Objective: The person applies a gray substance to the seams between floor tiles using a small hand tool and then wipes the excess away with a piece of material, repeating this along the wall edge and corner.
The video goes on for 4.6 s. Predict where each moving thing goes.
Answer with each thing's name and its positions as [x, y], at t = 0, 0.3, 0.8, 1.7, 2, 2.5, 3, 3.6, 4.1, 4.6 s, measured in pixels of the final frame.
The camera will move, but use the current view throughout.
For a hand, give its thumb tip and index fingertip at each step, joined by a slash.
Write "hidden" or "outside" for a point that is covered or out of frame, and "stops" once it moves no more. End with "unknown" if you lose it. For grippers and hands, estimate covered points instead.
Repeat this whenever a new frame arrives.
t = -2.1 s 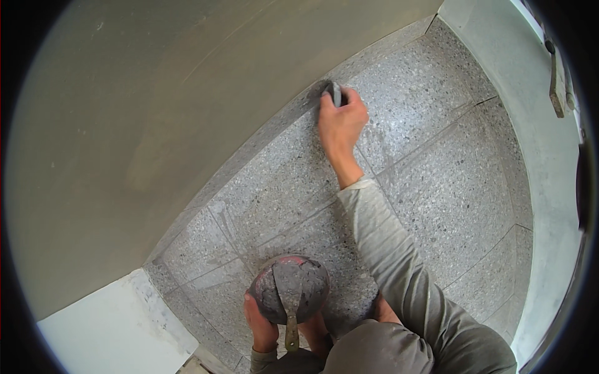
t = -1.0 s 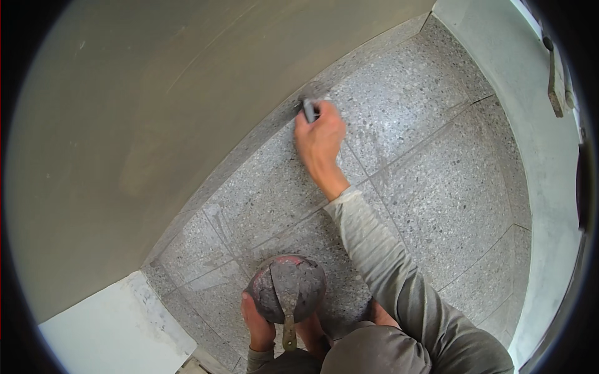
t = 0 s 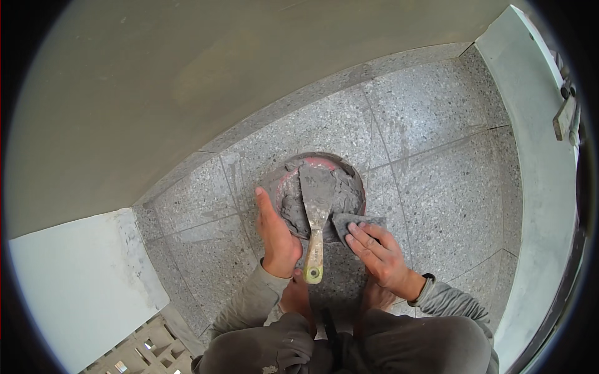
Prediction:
red bowl of gray grout: [315, 196] [302, 185] [322, 198] [313, 232] [319, 233] [334, 232] [332, 234] [340, 226] [334, 228] [321, 238]
putty knife with green handle: [316, 223] [305, 209] [333, 229] [312, 258] [316, 258] [326, 256] [323, 257] [332, 249] [324, 250] [313, 260]
gray rubber grout spreader: [356, 227] [392, 225] [359, 227] [464, 82] [463, 63] [451, 70] [447, 66] [446, 63] [439, 75] [431, 74]
left hand: [256, 186]/[279, 174] [247, 181]/[267, 178] [266, 181]/[288, 186] [271, 209]/[295, 204] [275, 206]/[301, 204] [296, 195]/[320, 201] [290, 197]/[316, 203] [298, 189]/[324, 194] [287, 190]/[315, 195] [275, 201]/[305, 206]
right hand: [365, 253]/[353, 233] [392, 242]/[388, 219] [368, 236]/[358, 218] [467, 79]/[467, 76] [459, 63]/[463, 59] [447, 69]/[451, 67] [443, 67]/[448, 63] [443, 63]/[447, 64] [434, 77]/[436, 77] [430, 81]/[430, 71]

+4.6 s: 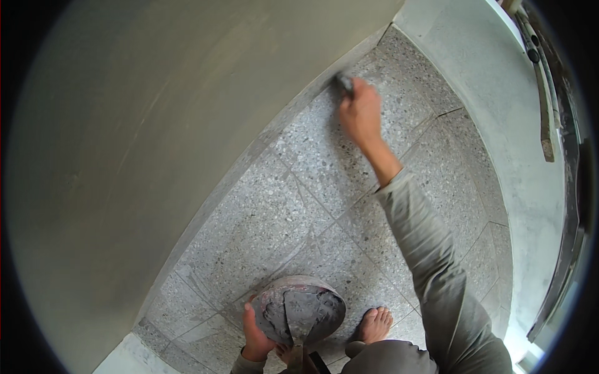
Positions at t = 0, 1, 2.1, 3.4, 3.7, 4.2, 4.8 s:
red bowl of gray grout: [299, 310] [279, 319] [246, 321] [231, 324] [218, 318] [224, 314] [230, 318]
putty knife with green handle: [299, 333] [285, 339] [260, 337] [250, 341] [240, 334] [241, 332] [251, 335]
gray rubber grout spreader: [345, 84] [365, 77] [331, 93] [286, 143] [228, 210] [251, 331] [272, 323]
left hand: [240, 299]/[270, 286] [220, 318]/[242, 297] [199, 332]/[210, 310] [190, 338]/[198, 316] [182, 338]/[189, 315] [183, 329]/[194, 306] [189, 330]/[202, 310]
right hand: [347, 94]/[343, 81] [355, 92]/[357, 82] [332, 102]/[328, 88] [293, 156]/[287, 128] [244, 219]/[229, 193] [268, 332]/[241, 322] [277, 324]/[267, 316]

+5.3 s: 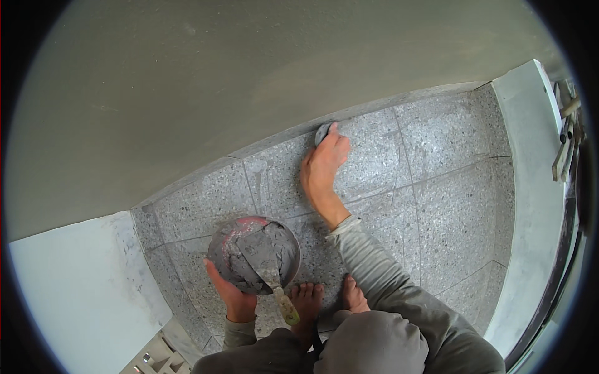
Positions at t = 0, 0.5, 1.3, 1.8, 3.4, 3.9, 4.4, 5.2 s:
red bowl of gray grout: [254, 255] [241, 264] [233, 258] [229, 255] [197, 306] [183, 291] [189, 310] [194, 311]
putty knife with green handle: [271, 276] [260, 283] [255, 277] [256, 274] [223, 314] [208, 303] [215, 317] [219, 319]
gray rubber grout spreader: [323, 134] [351, 123] [293, 215] [282, 261] [295, 150] [269, 159] [282, 166] [250, 177]
left hand: [205, 259]/[223, 239] [192, 273]/[208, 250] [187, 273]/[201, 249] [185, 271]/[197, 248] [166, 327]/[170, 305] [152, 310]/[157, 290] [162, 331]/[164, 310] [166, 330]/[170, 309]
right hand: [316, 150]/[331, 125] [337, 132]/[364, 117] [303, 215]/[288, 196] [312, 272]/[280, 265] [286, 161]/[298, 143] [256, 169]/[272, 150] [277, 170]/[288, 160] [261, 183]/[261, 164]

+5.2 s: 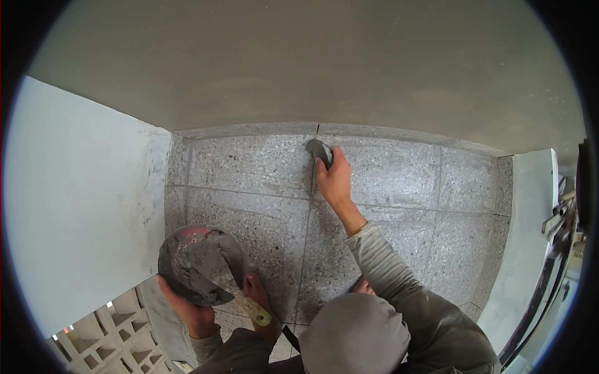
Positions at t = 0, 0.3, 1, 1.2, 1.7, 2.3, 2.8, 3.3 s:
red bowl of gray grout: [201, 266] [203, 271] [201, 286] [206, 284] [189, 291] [197, 291] [200, 283] hidden
putty knife with green handle: [227, 283] [230, 288] [228, 301] [231, 300] [219, 305] [223, 306] [228, 298] hidden
gray rubber grout spreader: [320, 152] [333, 157] [392, 149] [415, 151] [281, 139] [336, 151] [333, 133] [343, 127]
left hand: [158, 276]/[171, 254] [158, 283]/[171, 261] [158, 303]/[168, 280] [161, 297]/[172, 275] [150, 307]/[159, 284] [158, 308]/[166, 286] [159, 298]/[169, 276] unknown
right hand: [328, 162]/[335, 145] [349, 162]/[334, 151] [399, 156]/[388, 144] [411, 157]/[411, 143] [284, 146]/[286, 135] [340, 145]/[335, 144] [337, 126]/[330, 129] [352, 122]/[333, 125]

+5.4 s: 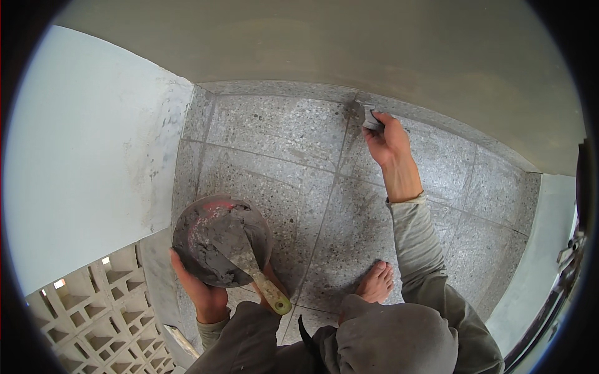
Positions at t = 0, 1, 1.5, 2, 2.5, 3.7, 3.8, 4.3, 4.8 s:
red bowl of gray grout: hidden [227, 236] [218, 251] [216, 254] hidden [223, 247] [223, 245] [217, 248] [214, 258]
putty knife with green handle: hidden [252, 259] [244, 271] [242, 274] hidden [248, 267] [249, 265] [242, 269] [238, 274]
gray rubber grout spreader: [371, 118] [390, 140] [354, 113] [349, 130] [372, 111] [384, 135] [385, 136] [323, 113] [306, 123]
right hand: [375, 109]/[375, 107] [389, 140]/[388, 135] [348, 113]/[359, 115] [340, 133]/[344, 127] [375, 106]/[369, 108] [383, 131]/[381, 126] [381, 131]/[380, 129] [315, 115]/[322, 114] [317, 131]/[302, 112]

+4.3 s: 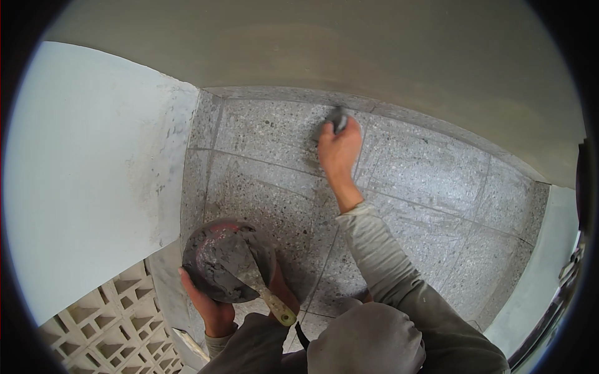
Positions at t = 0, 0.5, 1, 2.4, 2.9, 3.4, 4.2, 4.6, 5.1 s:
red bowl of gray grout: [229, 260] [226, 270] [244, 249] [264, 259] [257, 264] [267, 261] [261, 262] [269, 262] [263, 268]
putty knife with green handle: [255, 280] [251, 286] [264, 271] [284, 282] [278, 288] [288, 284] [282, 286] [287, 286] [280, 293]
gray rubber grout spreader: [337, 121] [321, 133] [297, 236] [315, 107] [357, 114] [310, 104] [339, 121] [274, 100] [353, 112]
left hand: [180, 269]/[198, 248] [178, 280]/[194, 259] [193, 251]/[212, 234] [212, 250]/[234, 239] [204, 257]/[228, 243] [211, 249]/[237, 237] [205, 251]/[232, 236] [212, 250]/[238, 241] [206, 259]/[233, 245]
right hand: [328, 123]/[336, 121] [331, 141]/[317, 121] [305, 240]/[279, 227] [329, 126]/[313, 115] [364, 129]/[349, 118] [313, 130]/[308, 120] [353, 143]/[333, 125] [277, 123]/[264, 110] [354, 133]/[346, 118]

